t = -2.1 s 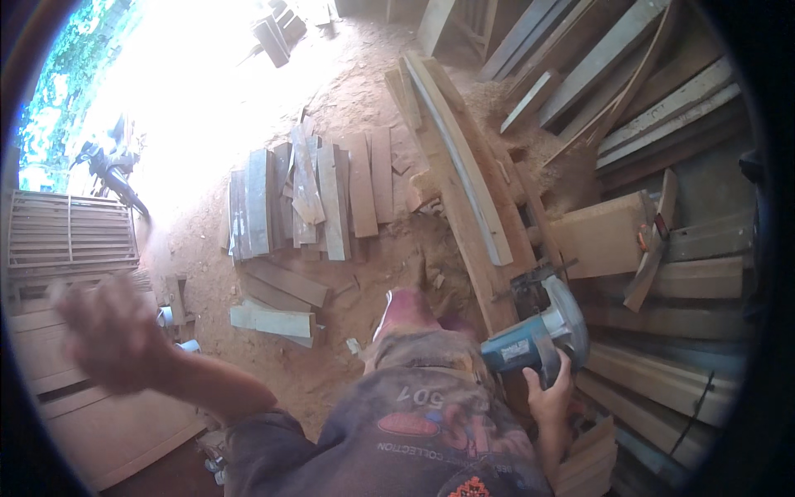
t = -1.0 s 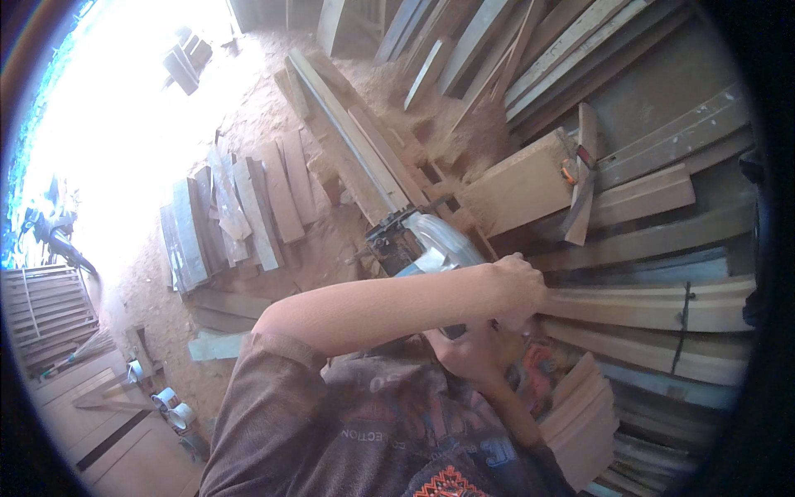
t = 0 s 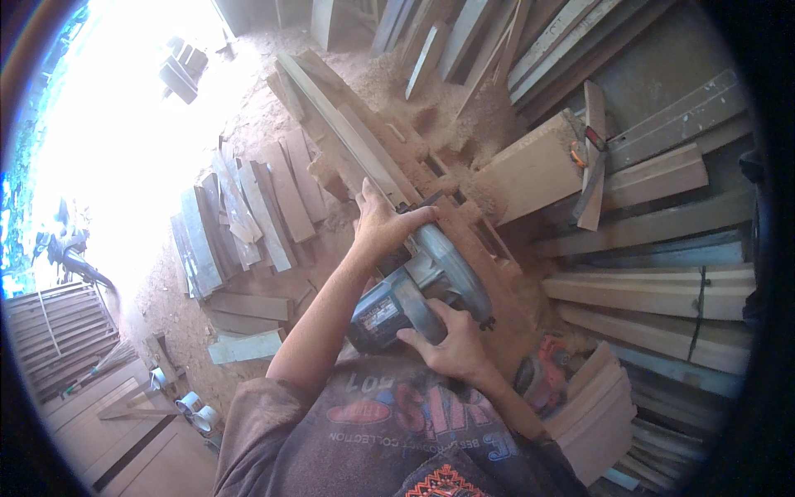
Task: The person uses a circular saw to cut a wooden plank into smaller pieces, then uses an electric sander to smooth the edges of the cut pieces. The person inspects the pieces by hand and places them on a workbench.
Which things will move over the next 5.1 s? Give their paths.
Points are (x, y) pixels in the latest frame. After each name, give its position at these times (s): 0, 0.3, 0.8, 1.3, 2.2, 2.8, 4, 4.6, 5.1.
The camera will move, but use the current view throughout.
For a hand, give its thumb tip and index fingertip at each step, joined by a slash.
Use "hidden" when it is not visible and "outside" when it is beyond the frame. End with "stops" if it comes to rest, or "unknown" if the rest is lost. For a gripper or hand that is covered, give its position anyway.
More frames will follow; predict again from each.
teal circular saw: (420, 283) (418, 280) (415, 275) (410, 269) (399, 256) (393, 248) (381, 236) (380, 243) (373, 242)
left hand: (431, 214)/(377, 190) (430, 209)/(382, 190) (426, 205)/(376, 184) (422, 199)/(369, 176) (412, 185)/(360, 167) (407, 178)/(357, 161) (394, 166)/(359, 159) (379, 168)/(340, 160) (372, 170)/(339, 163)
right hand: (401, 334)/(414, 314) (405, 330)/(418, 316) (402, 323)/(416, 310) (398, 315)/(409, 305) (385, 302)/(397, 290) (379, 293)/(390, 281) (366, 282)/(382, 269) (353, 286)/(367, 271) (347, 292)/(362, 275)

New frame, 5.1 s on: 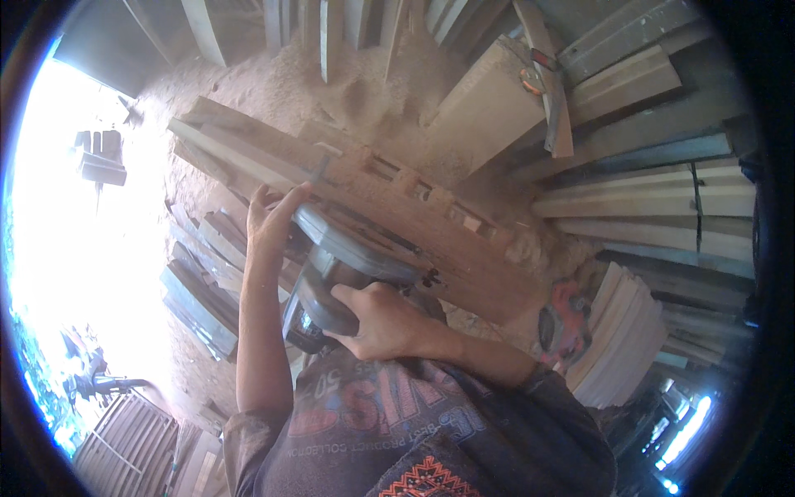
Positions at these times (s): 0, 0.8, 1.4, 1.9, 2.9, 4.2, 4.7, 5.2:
teal circular saw: (338, 263) (335, 270) (330, 271) (328, 271) (312, 264) (294, 261) stops
left hand: (305, 190)/(275, 189) (297, 192)/(264, 196) (292, 196)/(266, 199) (282, 203)/(276, 207) (266, 230)/(266, 204) (248, 227)/(250, 201) (249, 226)/(249, 200) (258, 225)/(252, 202)
right hand: (332, 330)/(339, 306) (333, 338)/(335, 311) (323, 336)/(331, 313) (317, 335)/(324, 307) (304, 335)/(310, 308) (283, 330)/(291, 305) stops

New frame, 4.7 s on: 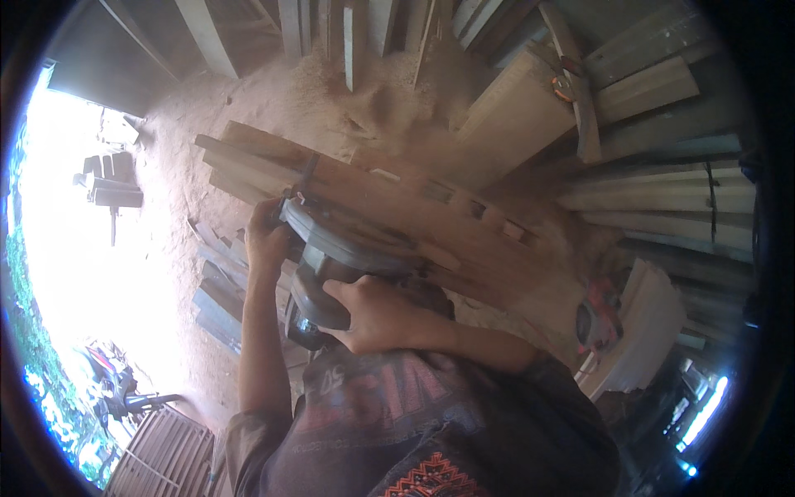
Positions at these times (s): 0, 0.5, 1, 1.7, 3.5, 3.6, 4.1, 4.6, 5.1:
teal circular saw: (333, 258) (331, 258) (331, 256) (331, 257) (319, 260) (317, 259) (310, 259) (302, 257) (289, 246)
thin wooden offcut strip: (255, 166) (255, 166) (246, 159) (243, 155) (235, 156) (234, 155) (230, 154) (227, 153) (224, 150)
left hand: (284, 227)/(281, 201) (294, 225)/(285, 202) (295, 224)/(288, 202) (291, 226)/(286, 201) (282, 224)/(278, 200) (282, 226)/(277, 201) (276, 225)/(271, 200) (275, 221)/(269, 196) (251, 217)/(247, 188)
right hand: (324, 327)/(331, 302) (329, 326)/(335, 302) (334, 326)/(340, 301) (333, 327)/(339, 305) (319, 334)/(325, 313) (317, 334)/(324, 312) (309, 333)/(314, 310) (297, 332)/(304, 308) (271, 325)/(280, 293)

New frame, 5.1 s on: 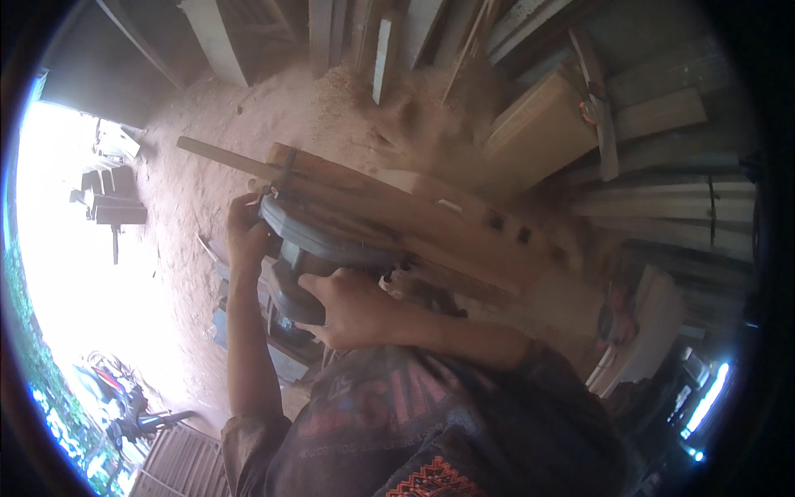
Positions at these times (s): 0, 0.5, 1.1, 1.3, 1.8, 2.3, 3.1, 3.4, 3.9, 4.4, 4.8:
teal circular saw: (311, 251) (295, 245) (283, 240) (279, 238) (268, 233) (255, 228) (237, 222) (225, 218) (204, 221) (442, 247) (595, 276)
thin wooden offcut strip: (236, 160) (231, 159) (223, 156) (220, 155) (212, 152) (204, 149) (194, 148) (190, 148) (152, 141) (340, 66) (617, 156)
left hand: (266, 225)/(260, 197) (259, 210)/(252, 189) (248, 203)/(246, 187) (246, 200)/(242, 185) (237, 197)/(234, 184) (227, 194)/(225, 182) (210, 189)/(210, 177) (199, 182)/(201, 174) (149, 183)/(136, 154) (288, 196)/(269, 147) (349, 241)/(350, 217)
right hand: (305, 326)/(311, 295) (286, 323)/(298, 298) (272, 316)/(281, 291) (267, 313)/(277, 289) (256, 307)/(263, 283) (239, 300)/(249, 279) (214, 287)/(226, 269) (200, 277)/(211, 260) (216, 296)/(208, 271) (448, 306)/(452, 266) (594, 308)/(598, 292)

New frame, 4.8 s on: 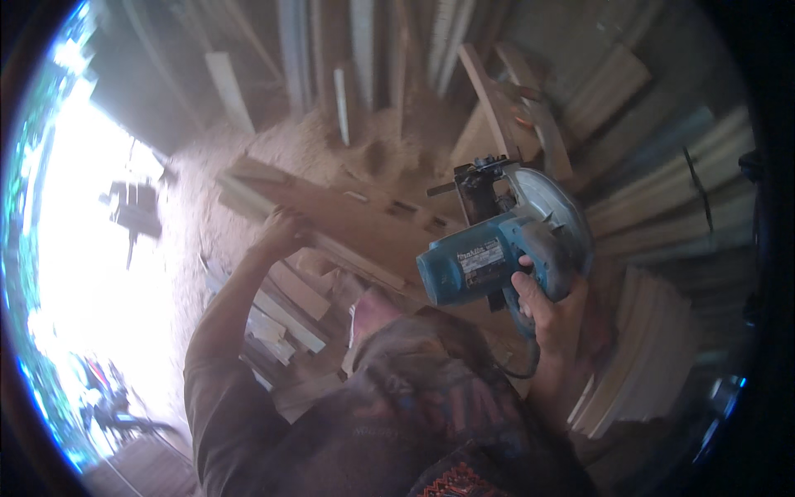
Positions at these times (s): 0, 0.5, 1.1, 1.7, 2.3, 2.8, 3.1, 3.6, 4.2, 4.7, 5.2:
teal circular saw: (509, 239) (561, 273) (556, 272) (556, 271) (552, 265) (453, 285) (426, 291) (426, 292) (417, 290) (408, 284) (397, 280)
long curved wooden plank: (311, 236) (395, 235) (365, 251) (361, 245) (312, 205) (301, 206) stops
thin wooden offcut strip: (489, 106) (567, 151) (532, 158) (518, 154) (506, 149) (401, 204) hidden hidden hidden hidden hidden
left hand: (309, 245)/(311, 224) (398, 239)/(388, 207) (404, 295)/(380, 283) (408, 307)/(423, 284) (360, 237)/(364, 218) (382, 207)/(381, 166) (513, 291)/(514, 266) (463, 249)/(465, 208) (395, 223)/(352, 232) (386, 221)/(339, 231) (378, 219)/(332, 230)
right hand: (516, 275)/(522, 260) (564, 302)/(572, 289) (572, 297)/(576, 277) (573, 296)/(578, 281) (562, 298)/(566, 279) (467, 327)/(470, 306) (436, 341)/(436, 314) (437, 342)/(437, 319) (430, 338)/(435, 322) (420, 335)/(424, 316) (409, 332)/(410, 309)

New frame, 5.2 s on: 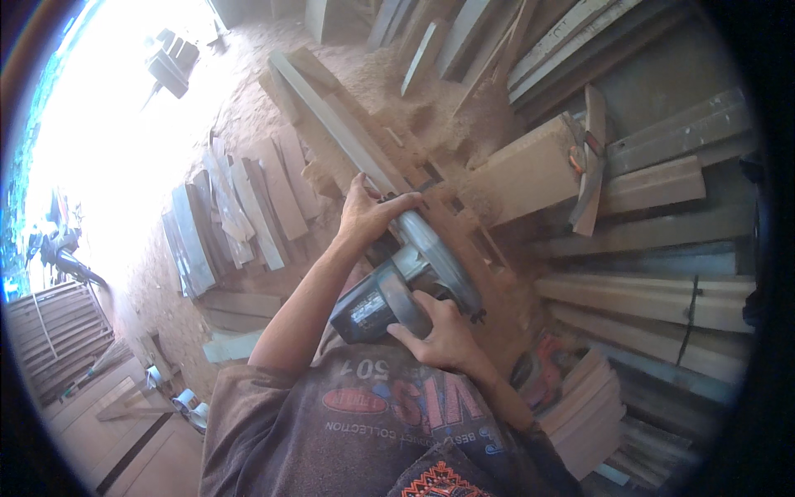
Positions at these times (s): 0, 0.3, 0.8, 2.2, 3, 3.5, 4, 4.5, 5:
teal circular saw: (404, 270) (401, 266) (396, 264) (388, 257) (379, 258) (374, 256) (368, 255) (363, 253) (360, 247)
left hand: (417, 201)/(362, 182) (408, 195)/(353, 176) (391, 188)/(347, 170) (384, 181)/(339, 166) (377, 183)/(334, 168) (370, 182)/(332, 168) (362, 180)/(333, 167) (343, 183)/(333, 169) (335, 198)/(339, 176)
right hand: (393, 328)/(403, 306) (384, 326)/(396, 303) (374, 321)/(385, 303) (364, 319)/(376, 298) (358, 324)/(366, 294) (353, 320)/(361, 293) (347, 319)/(357, 293) (343, 315)/(352, 289) (335, 302)/(348, 286)

